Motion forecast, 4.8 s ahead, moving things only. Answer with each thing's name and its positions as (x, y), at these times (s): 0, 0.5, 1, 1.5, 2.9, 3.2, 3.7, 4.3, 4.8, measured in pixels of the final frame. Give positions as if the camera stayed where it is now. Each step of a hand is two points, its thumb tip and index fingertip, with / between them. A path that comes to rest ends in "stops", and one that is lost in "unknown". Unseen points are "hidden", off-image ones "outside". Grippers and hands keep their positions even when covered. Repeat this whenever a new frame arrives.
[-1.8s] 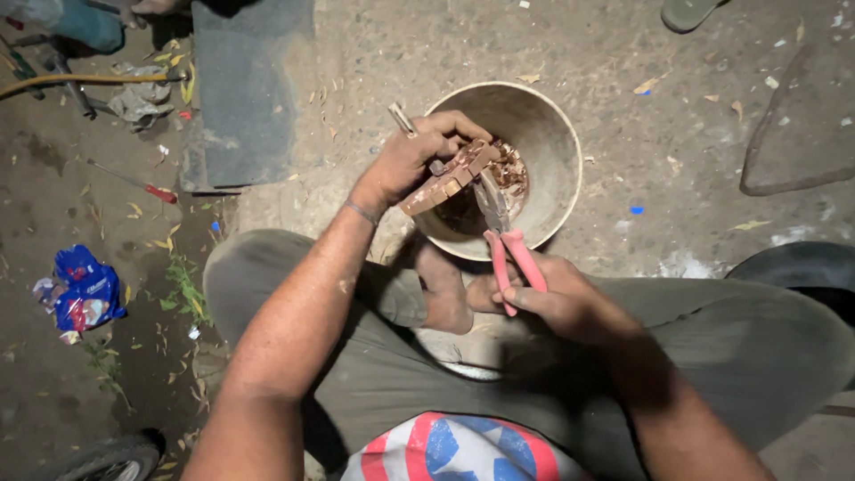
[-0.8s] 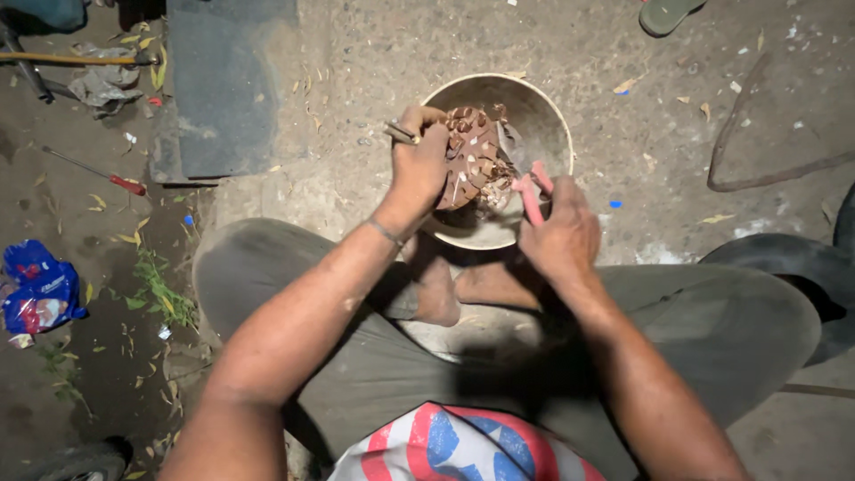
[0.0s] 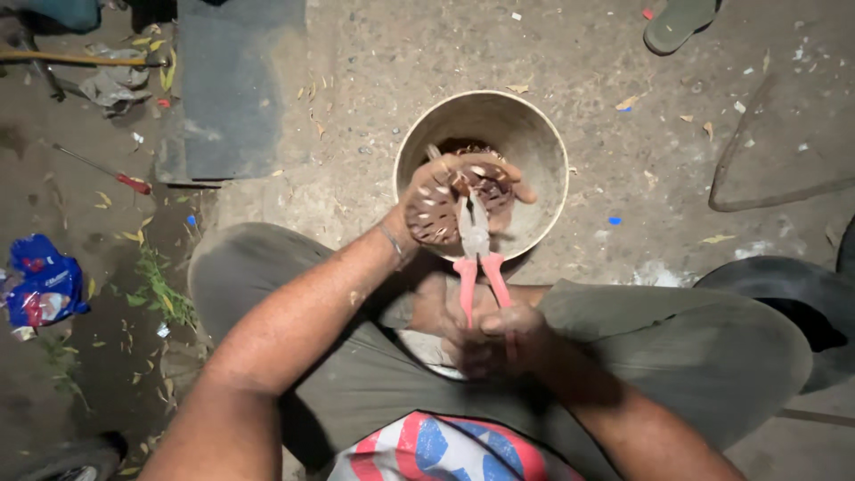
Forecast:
round slotted motor stator with shaft: (454, 203) (435, 172) (440, 173) (440, 172) (428, 158) (417, 167) (417, 185) (452, 168) (462, 171)
pink-handled pliers: (478, 262) (499, 233) (488, 241) (494, 237) (464, 232) (469, 232) (473, 250) (487, 213) (492, 221)
left hand: (479, 187)/(515, 181) (428, 128)/(468, 125) (433, 130)/(459, 121) (428, 129)/(459, 121) (422, 124)/(468, 118) (422, 132)/(466, 132) (427, 154)/(458, 151) (436, 139)/(435, 113) (448, 145)/(454, 109)
right hand: (496, 325)/(480, 331) (489, 300)/(456, 275) (498, 320)/(425, 271) (508, 318)/(422, 275) (483, 288)/(464, 270) (487, 293)/(464, 258) (492, 307)/(470, 308) (473, 252)/(495, 256) (480, 271)/(473, 286)

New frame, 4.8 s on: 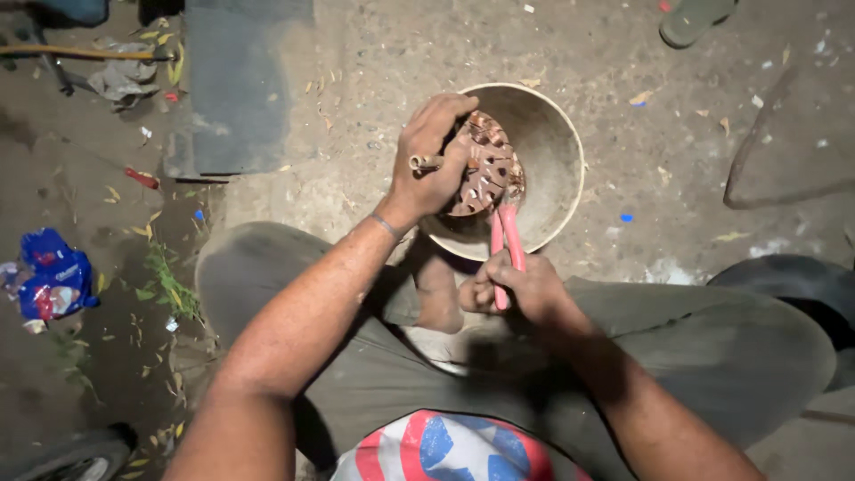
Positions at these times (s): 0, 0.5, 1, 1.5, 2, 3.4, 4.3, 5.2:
round slotted motor stator with shaft: (477, 164) (475, 166) (447, 154) (445, 152) (439, 167) (476, 161) (476, 182) (461, 158)
pink-handled pliers: (505, 216) (493, 225) (489, 217) (497, 221) (504, 232) (514, 202) (490, 250) (518, 228)
left hand: (464, 138)/(470, 102) (462, 132)/(479, 107) (445, 123)/(484, 123) (444, 128)/(478, 116) (446, 141)/(474, 139) (457, 133)/(479, 132) (479, 150)/(520, 159) (458, 126)/(496, 127)
right hand: (492, 266)/(486, 282) (503, 305)/(471, 271) (498, 286)/(484, 242) (515, 290)/(496, 240) (518, 290)/(498, 249) (501, 239)/(513, 214) (506, 308)/(490, 314) (499, 284)/(500, 293)

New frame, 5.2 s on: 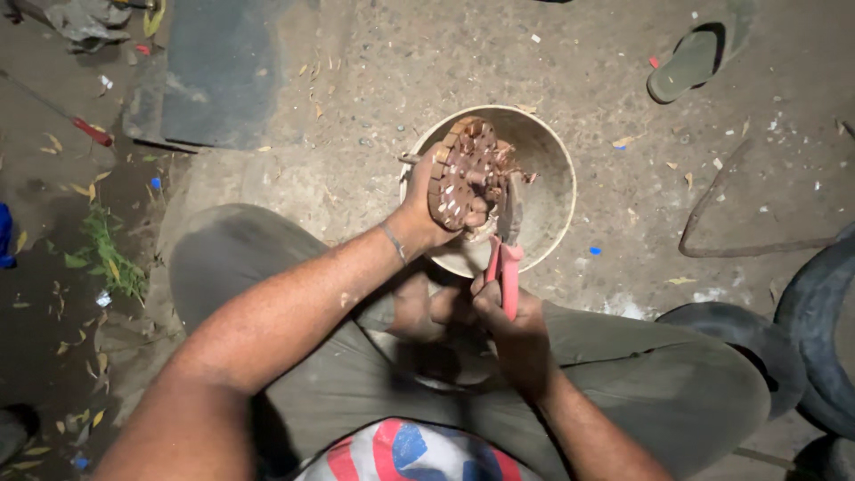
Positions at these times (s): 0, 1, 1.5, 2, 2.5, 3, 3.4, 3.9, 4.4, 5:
round slotted motor stator with shaft: (460, 172) (456, 172) (454, 172) (455, 173) (457, 176) (433, 143) (450, 153) (458, 160) (454, 160) (455, 173)
pink-handled pliers: (506, 250) (515, 232) (510, 236) (501, 238) (499, 240) (508, 233) (524, 220) (500, 218) (502, 226) (499, 229)
left hand: (461, 141)/(498, 148) (453, 146)/(489, 151) (451, 149)/(484, 151) (450, 147)/(488, 151) (452, 153)/(488, 161) (426, 113)/(462, 118) (445, 118)/(478, 131) (453, 136)/(484, 140) (450, 139)/(477, 139) (454, 150)/(488, 147)
right hand: (481, 301)/(480, 311) (511, 298)/(500, 276) (514, 301)/(491, 269) (508, 306)/(484, 266) (508, 295)/(499, 281) (519, 294)/(510, 290) (526, 272)/(518, 270) (508, 270)/(491, 257) (516, 286)/(495, 257) (512, 299)/(493, 257)

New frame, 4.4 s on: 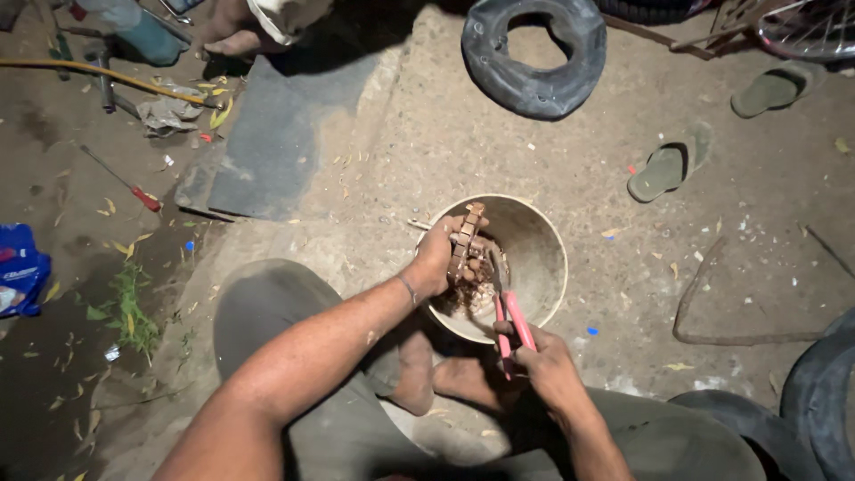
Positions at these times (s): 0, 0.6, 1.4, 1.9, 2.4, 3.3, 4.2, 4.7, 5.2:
left hand: (461, 223)/(484, 225) (465, 232)/(493, 231) (471, 220)/(488, 210) (467, 204)/(456, 199) (464, 214)/(455, 195) (469, 212)/(472, 192) (473, 219)/(472, 199) (471, 220)/(473, 199) (458, 218)/(478, 207)
right hand: (518, 355)/(498, 329) (515, 366)/(497, 326) (512, 366)/(508, 367) (507, 336)/(508, 324) (507, 340)/(520, 322) (505, 353)/(492, 346) (507, 355)/(492, 345) (505, 353)/(489, 341) (503, 360)/(488, 337)

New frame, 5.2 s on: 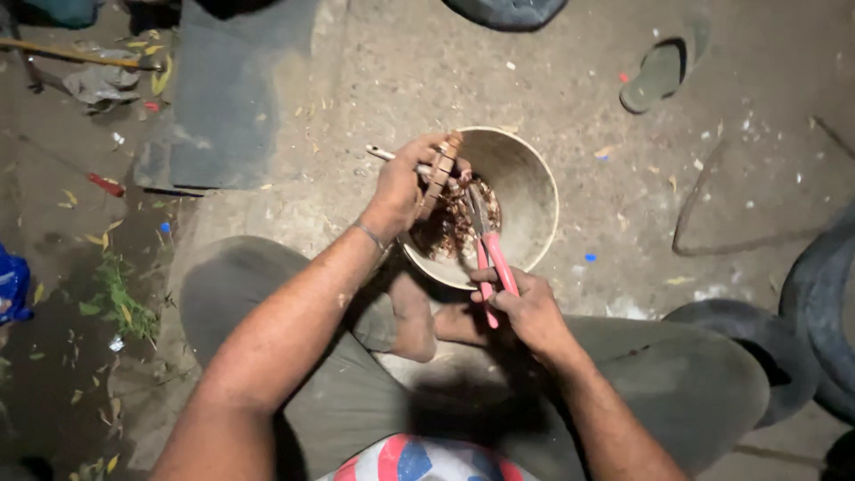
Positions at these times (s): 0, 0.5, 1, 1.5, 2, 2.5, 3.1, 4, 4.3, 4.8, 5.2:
round slotted motor stator with shaft: (438, 176) (437, 192) (432, 197) (433, 195) (446, 186) (451, 174) (459, 214) (449, 211) (458, 216) (448, 213) (444, 198)
pink-handled pliers: (486, 242) (484, 244) (488, 252) (487, 254) (499, 248) (503, 230) (489, 266) (485, 252) (476, 270) (495, 254) (493, 244)
left hand: (431, 156)/(453, 140) (437, 167)/(473, 158) (432, 178)/(467, 172) (435, 169)/(466, 167) (439, 153)/(465, 143) (426, 157)/(433, 127) (466, 183)/(511, 198) (450, 171)/(491, 184) (460, 185)/(493, 190) (460, 168)/(509, 200) (450, 165)/(476, 178)
right hand: (495, 299)/(478, 279) (499, 310)/(478, 273) (499, 307)/(479, 280) (479, 307)/(481, 317) (479, 272)/(492, 247) (481, 272)/(485, 273) (502, 333)/(492, 345) (467, 307)/(462, 311) (451, 305)/(445, 310) (509, 314)/(481, 336) (488, 292)/(483, 263)

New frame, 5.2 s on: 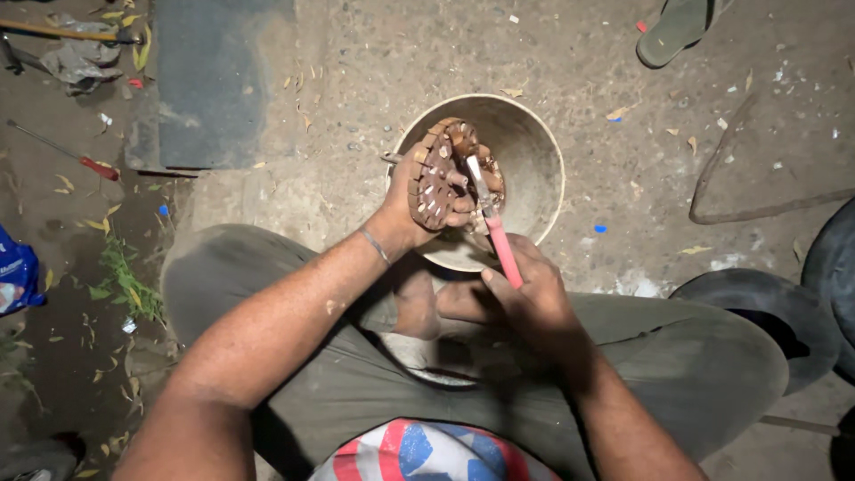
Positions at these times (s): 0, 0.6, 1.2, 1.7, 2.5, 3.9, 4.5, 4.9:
round slotted motor stator with shaft: (441, 174) (457, 174) (457, 155) (462, 154) (459, 180) (430, 159) (481, 193) (501, 201)
pink-handled pliers: (493, 223) (499, 218) (498, 222) (517, 214) (501, 219) (496, 228) (536, 190) (560, 190)
left hand: (445, 137)/(474, 150) (443, 141)/(467, 135) (439, 137)/(442, 89) (450, 129)/(447, 90) (464, 148)/(487, 145) (421, 131)/(457, 133) (485, 167)/(475, 152) (501, 209)/(486, 147)
right hand: (489, 275)/(483, 244) (488, 267)/(486, 231) (493, 281)/(470, 248) (493, 265)/(497, 265) (490, 273)/(470, 280) (489, 278)/(473, 272) (509, 235)/(500, 222) (527, 230)/(522, 213)

